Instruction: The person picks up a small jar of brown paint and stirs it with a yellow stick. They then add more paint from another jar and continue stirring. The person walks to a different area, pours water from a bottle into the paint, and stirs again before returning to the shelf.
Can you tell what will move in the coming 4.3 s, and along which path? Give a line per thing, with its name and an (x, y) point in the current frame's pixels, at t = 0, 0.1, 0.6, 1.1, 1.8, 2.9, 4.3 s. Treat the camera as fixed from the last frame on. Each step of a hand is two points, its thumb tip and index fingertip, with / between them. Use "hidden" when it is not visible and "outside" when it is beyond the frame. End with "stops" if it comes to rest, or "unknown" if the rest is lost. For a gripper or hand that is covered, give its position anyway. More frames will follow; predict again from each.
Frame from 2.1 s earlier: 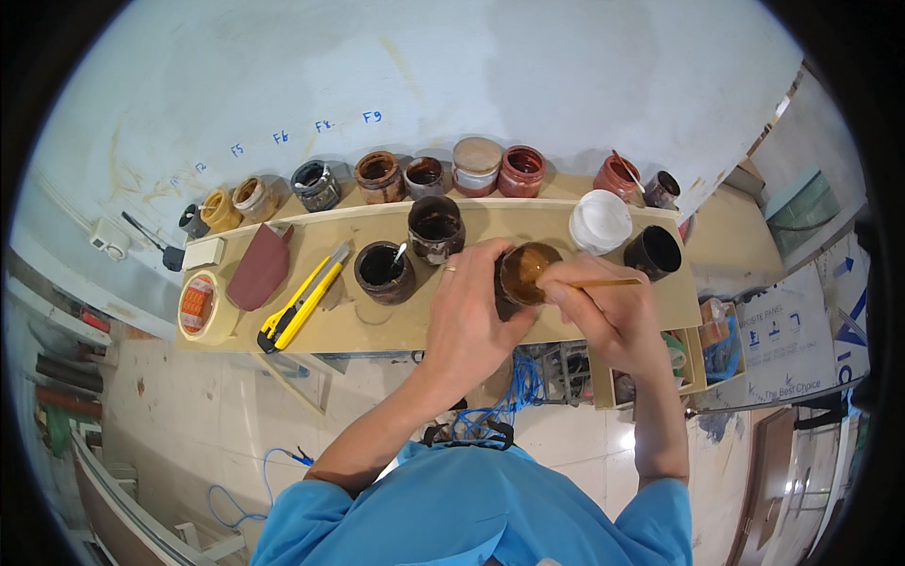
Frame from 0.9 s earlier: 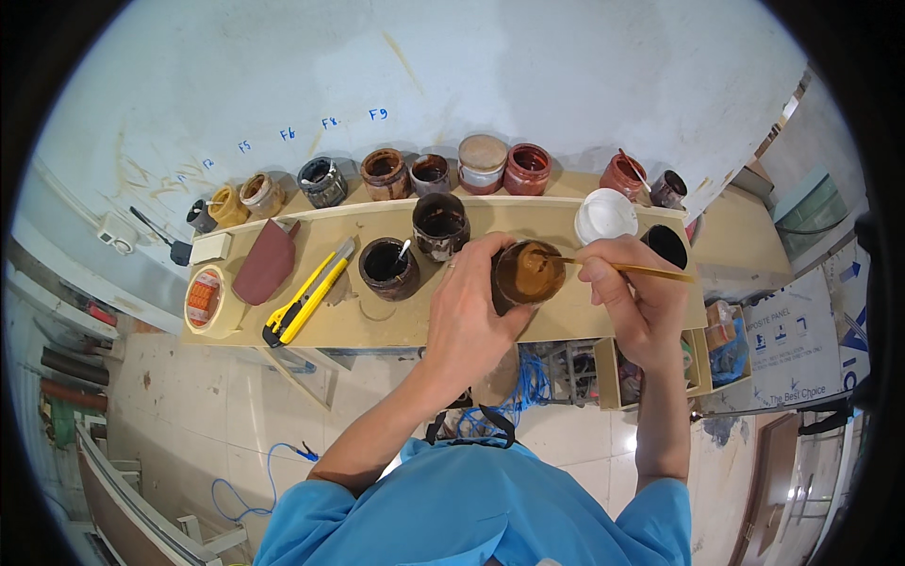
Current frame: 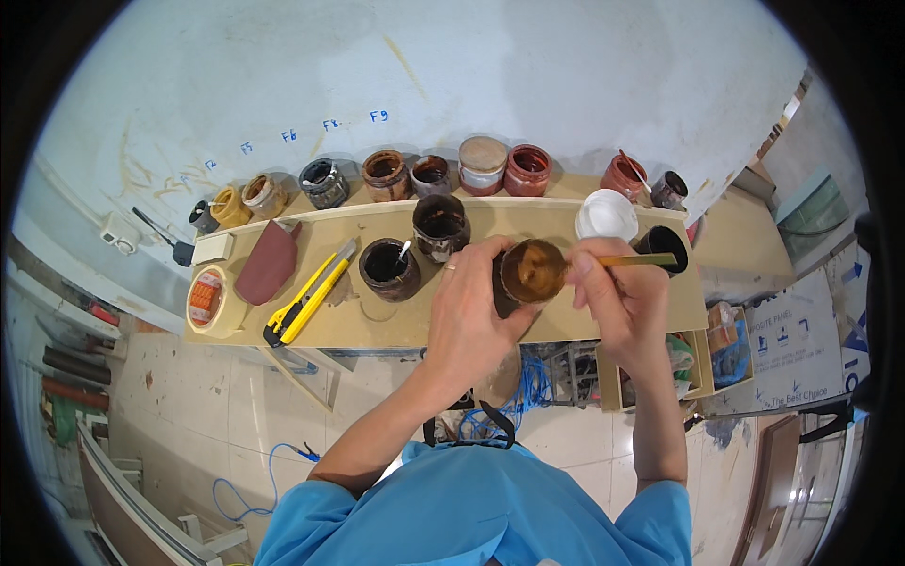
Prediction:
yellow stirring stick: (611, 262) (603, 262) (602, 261) (598, 244) stops
jar of black paint: (389, 269) (389, 269) (389, 269) (389, 269) (400, 279) (482, 288) (461, 293)
small metal spoon: (403, 252) (403, 252) (403, 252) (403, 252) (403, 252) (527, 272) (545, 245)
left hand: (532, 305)/(506, 246) (532, 304)/(507, 244) (532, 303)/(503, 242) (500, 335)/(460, 269) (426, 297)/(380, 249) (499, 308)/(469, 247) (482, 320)/(447, 261)
right hand: (581, 260)/(567, 264) (581, 259)/(570, 262) (577, 259)/(565, 259) (576, 254)/(573, 231) (532, 307)/(536, 287) (566, 277)/(570, 274) (581, 260)/(593, 258)

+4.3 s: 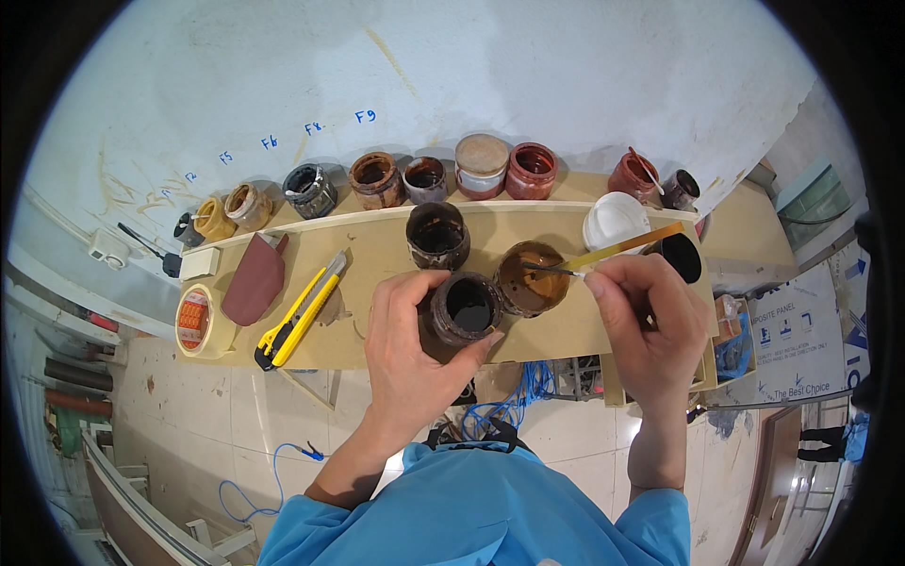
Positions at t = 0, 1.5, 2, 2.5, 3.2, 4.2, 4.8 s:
small jar of brown paint: (532, 279) (532, 279) (532, 279) (532, 279) (532, 279) (532, 275) (516, 366)
yellow stirring stick: (615, 249) (615, 249) (615, 249) (615, 249) (615, 249) (615, 249) (606, 343)
jar of black paint: (461, 311) (479, 302) (462, 302) (462, 304) (462, 307) (371, 278) (373, 273)
small metal spoon: (556, 270) (523, 296) (570, 269) (559, 285) (550, 293) (387, 271) (387, 271)
left hand: (484, 336)/(445, 277) (490, 325)/(458, 265) (484, 327)/(442, 269) (481, 330)/(440, 271) (483, 332)/(444, 272) (408, 295)/(348, 254) (519, 421)/(482, 343)
right hand: (593, 277)/(606, 276) (562, 276)/(560, 278) (618, 265)/(620, 266) (595, 288)/(600, 291) (585, 306)/(593, 303) (521, 320)/(568, 249) (515, 410)/(532, 330)

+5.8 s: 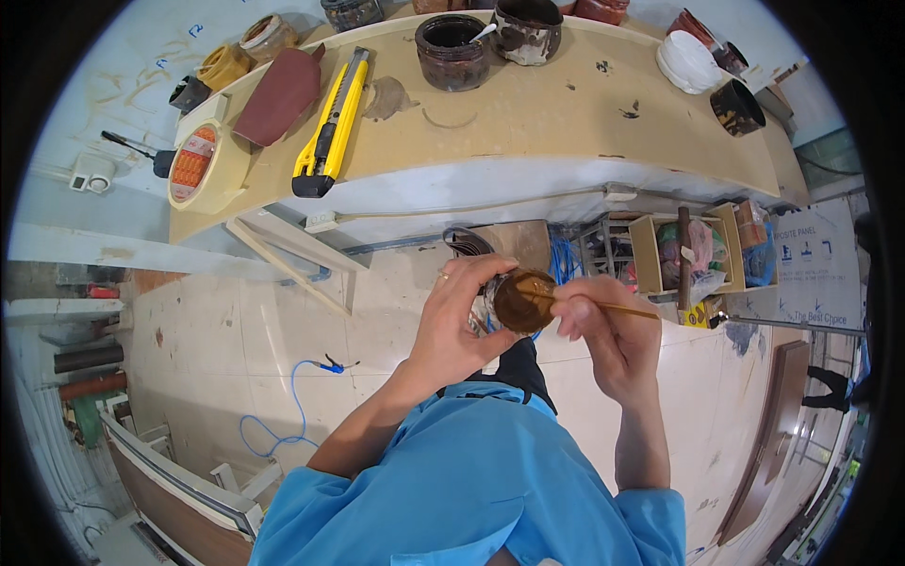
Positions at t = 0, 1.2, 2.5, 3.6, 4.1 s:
small jar of brown paint: (515, 303) (469, 285) (447, 300) (458, 302) (467, 302)
yellow stirring stick: (591, 303) (527, 301) (479, 321) (509, 318) (510, 322)
left hand: (506, 328)/(511, 263) (480, 316)/(453, 258) (454, 324)/(422, 278) (471, 329)/(440, 276) (468, 331)/(445, 277)
right hand: (580, 299)/(564, 296) (510, 298)/(505, 289) (478, 310)/(474, 306) (496, 317)/(494, 312) (503, 320)/(499, 314)

